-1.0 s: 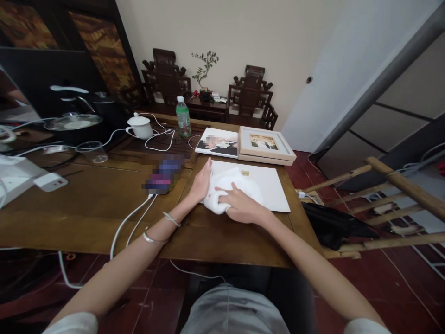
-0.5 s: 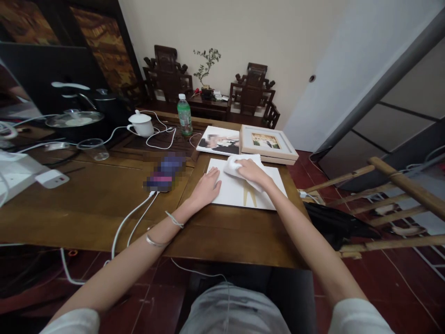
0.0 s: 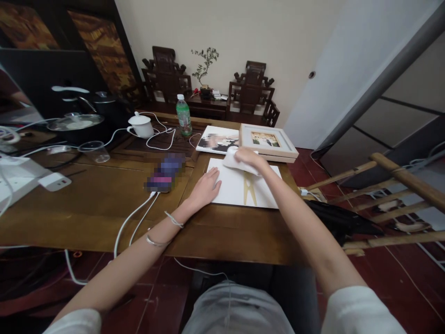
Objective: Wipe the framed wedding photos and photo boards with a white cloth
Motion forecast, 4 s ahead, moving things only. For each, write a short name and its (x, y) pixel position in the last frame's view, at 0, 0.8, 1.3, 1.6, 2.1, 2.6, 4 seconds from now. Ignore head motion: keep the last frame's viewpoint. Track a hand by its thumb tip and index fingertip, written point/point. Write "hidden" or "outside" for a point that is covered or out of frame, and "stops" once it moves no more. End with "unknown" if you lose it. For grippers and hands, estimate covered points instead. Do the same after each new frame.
white cloth: (240, 161) (276, 190) (268, 168) (278, 196) (266, 173) (251, 192) (245, 181)
right hand: (238, 160)/(235, 161) (284, 200)/(278, 202) (274, 171)/(269, 169) (289, 208)/(283, 211) (268, 175)/(262, 174) (255, 211)/(241, 211) (244, 187)/(234, 189)

